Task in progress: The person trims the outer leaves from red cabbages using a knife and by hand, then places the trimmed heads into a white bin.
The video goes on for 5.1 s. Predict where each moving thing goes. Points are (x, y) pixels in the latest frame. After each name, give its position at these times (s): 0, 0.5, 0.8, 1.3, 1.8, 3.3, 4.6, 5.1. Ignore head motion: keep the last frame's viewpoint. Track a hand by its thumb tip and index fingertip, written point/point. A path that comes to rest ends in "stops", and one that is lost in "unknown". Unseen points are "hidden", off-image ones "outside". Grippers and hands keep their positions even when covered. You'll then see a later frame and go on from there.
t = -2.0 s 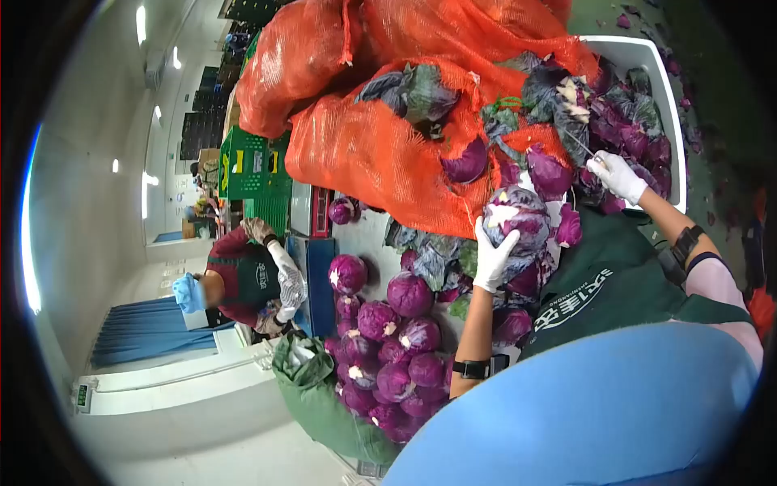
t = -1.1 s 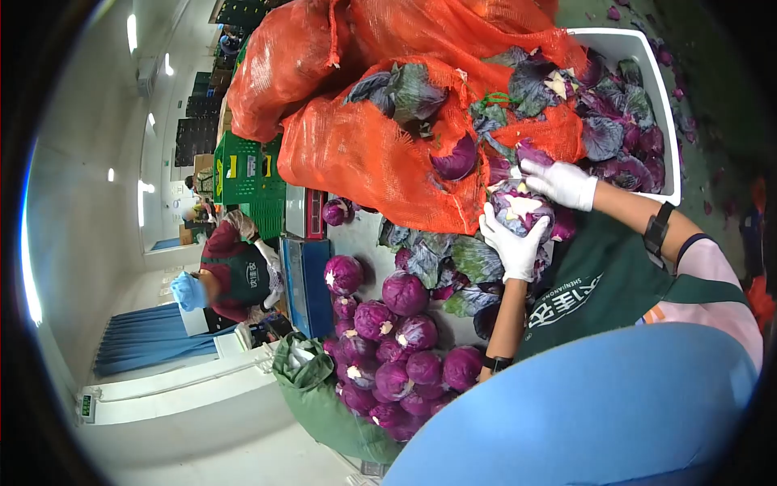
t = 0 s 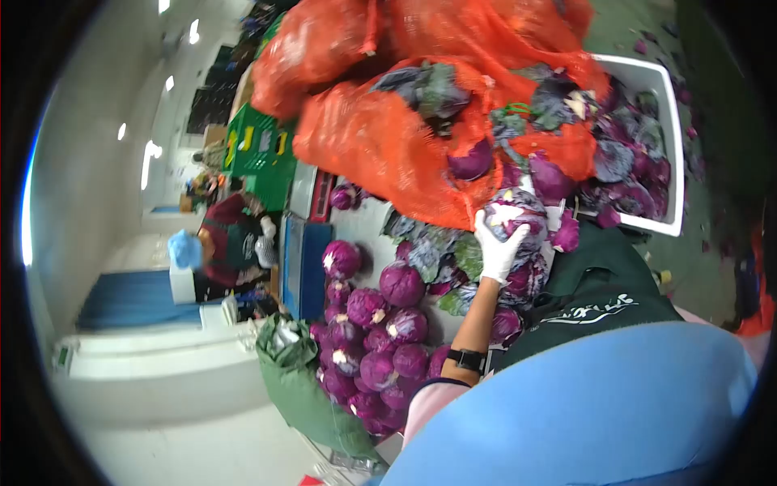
red cabbage: (516, 219) (501, 221) (501, 221) (501, 221) (501, 221) (527, 237) (524, 195) (522, 212)
knife: hidden hidden hidden hidden hidden (563, 113) (522, 170) (520, 162)
large veined cabbage leaf: hidden hidden hidden hidden hidden (554, 125) (623, 158) (623, 158)
left hand: (525, 229)/(480, 210) (680, 392)/(702, 339) (698, 359)/(706, 323) (662, 460)/(701, 425) (512, 298)/(505, 231) (532, 265)/(495, 228) (545, 205)/(498, 175) (540, 221)/(490, 200)
right hand: (572, 118)/(560, 105) (530, 10)/outside unknown

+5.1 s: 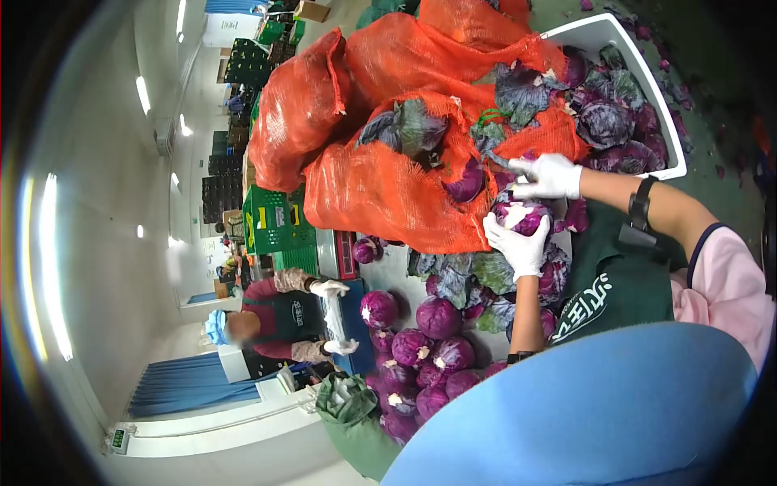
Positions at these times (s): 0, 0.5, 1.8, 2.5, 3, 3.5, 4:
red cabbage: (522, 215) (517, 230) (520, 210) (528, 201) (528, 199) (526, 209) (524, 223)
knife: (500, 169) hidden (518, 172) (509, 174) (508, 179) (508, 188) (509, 197)
left hand: (543, 218)/(489, 214) (534, 247)/(484, 241) (529, 221)/(485, 213) (547, 208)/(496, 186) (541, 202)/(495, 185) (538, 225)/(493, 211) (532, 224)/(485, 233)
right hand: (521, 186)/(533, 181) (536, 170)/(533, 135) (545, 192)/(533, 178) (534, 181)/(525, 163) (532, 180)/(523, 167) (524, 171)/(514, 153) (526, 218)/(534, 198)

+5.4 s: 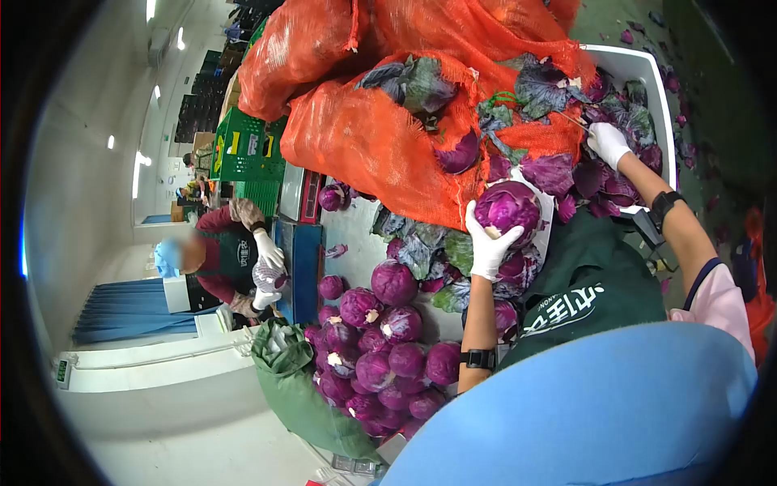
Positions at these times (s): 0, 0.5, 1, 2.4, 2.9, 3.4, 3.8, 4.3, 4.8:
red cabbage: (507, 211) (501, 213) (505, 210) (503, 219) (500, 207) (494, 207) (498, 191) (488, 186) (493, 201)
knife: (574, 122) (527, 176) (518, 181) hidden (517, 160) (534, 155) (489, 194) (531, 161) (506, 151)
left hand: (520, 228)/(474, 200) (510, 233)/(467, 206) (517, 229)/(473, 201) (511, 237)/(471, 205) (499, 209)/(468, 195) (485, 203)/(463, 197) (483, 178)/(473, 191) (466, 169)/(464, 181) (477, 196)/(467, 187)
right hand: (577, 146)/(582, 138) (526, 189)/(539, 198) (528, 195)/(534, 188) (564, 127)/(565, 118) (521, 193)/(529, 192) (542, 186)/(543, 189) (512, 205)/(500, 186) (545, 185)/(544, 174) (512, 186)/(521, 179)

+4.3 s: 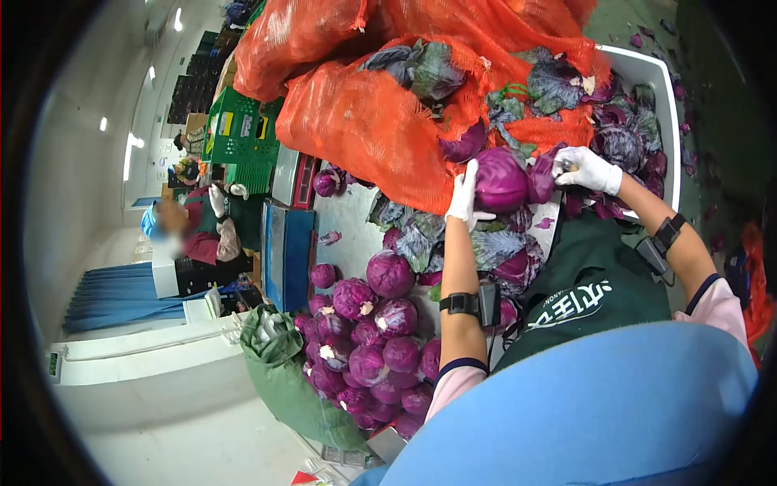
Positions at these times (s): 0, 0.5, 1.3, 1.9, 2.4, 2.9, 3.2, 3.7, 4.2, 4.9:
red cabbage: (498, 180) (498, 200) (495, 193) (490, 189) (472, 203) (393, 231) (342, 257) (318, 219) stops
knife: (544, 158) (518, 145) (518, 152) (520, 153) (542, 143) (564, 132) (576, 137) (538, 157) (563, 154) hidden
orange mesh sack: (370, 125) (370, 125) (370, 125) (370, 125) (370, 125) (370, 125) (370, 125) (370, 125) (368, 122) (354, 122)
left hand: (475, 160)/(470, 172) (485, 190)/(473, 180) (505, 180)/(467, 176) (490, 173)/(465, 174) (444, 201)/(458, 184) (380, 234)/(401, 206) (326, 266)/(336, 241) (433, 110)/(440, 109) (346, 148)/(349, 151) (363, 145)/(357, 147)
right hand: (557, 183)/(556, 173) (523, 182)/(531, 175) (521, 190)/(534, 180) (533, 188)/(530, 171) (548, 149)/(539, 134) (575, 156)/(577, 145) (587, 163)/(586, 157) (555, 183)/(548, 174) (568, 176)/(565, 170) (564, 151)/(559, 143)

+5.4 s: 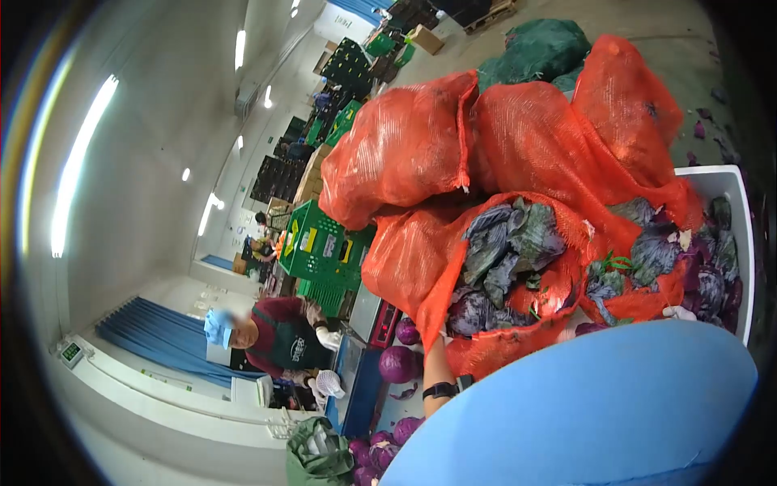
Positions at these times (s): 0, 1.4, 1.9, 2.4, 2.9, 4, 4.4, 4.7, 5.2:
red cabbage: (476, 313) (585, 354) (619, 372) (622, 369) (621, 367) (619, 391) (612, 392) (602, 411) (610, 404)
knife: hidden hidden hidden (631, 356) (628, 329) (620, 357) (615, 357) (621, 366) (609, 354)
orange mesh sack: (443, 267) (453, 281) stops
left hand: (454, 309)/(447, 309) (627, 362)/(584, 333) (634, 385)/(590, 351) (640, 381)/(588, 351) (643, 379)/(596, 349) (628, 387)/(597, 368) (619, 395)/(597, 372) (600, 427)/(579, 401) (614, 418)/(586, 387)
right hand: (665, 324)/(663, 316) (626, 359)/(619, 350) (677, 318)/(683, 294) (654, 370)/(658, 360) (654, 340)/(656, 327) (637, 370)/(638, 346) (632, 373)/(638, 338) (630, 385)/(633, 352) (620, 378)/(629, 346)

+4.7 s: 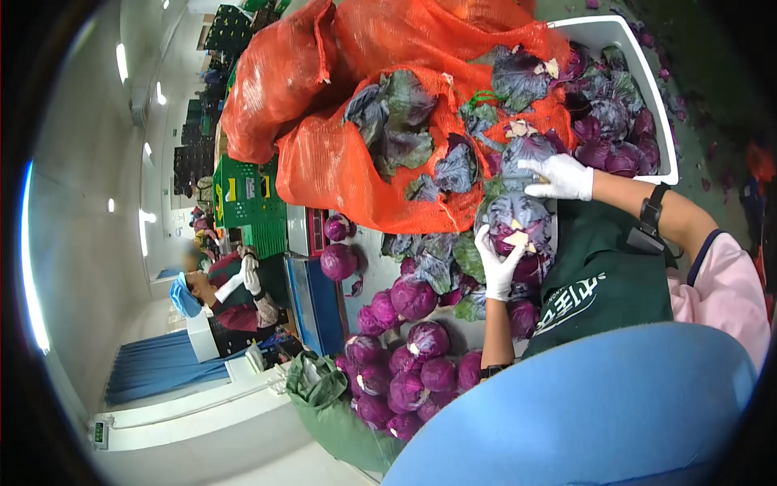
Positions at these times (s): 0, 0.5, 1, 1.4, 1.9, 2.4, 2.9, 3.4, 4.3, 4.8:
red cabbage: (516, 227) (517, 216) (520, 204) (520, 194) (523, 186) (527, 195) (520, 204) (514, 225) (444, 254) (371, 342)
knife: (512, 177) (497, 171) hidden hidden hidden hidden (497, 214) (570, 114) hidden hidden
left hand: (522, 244)/(488, 222) (531, 230)/(485, 204) (515, 209)/(525, 216) (554, 203)/(501, 181) (553, 194)/(493, 177) (551, 213)/(494, 192) (555, 216)/(501, 198) (522, 243)/(488, 217) (433, 264)/(451, 235) (362, 336)/(366, 300)
right hand: (530, 193)/(520, 163) (516, 188)/(518, 162) (514, 168)/(513, 135) (538, 184)/(533, 159) (534, 180)/(538, 155) (553, 123)/(560, 127) (531, 210)/(518, 185) (585, 136)/(585, 122) (532, 191)/(527, 186) (566, 165)/(566, 166)

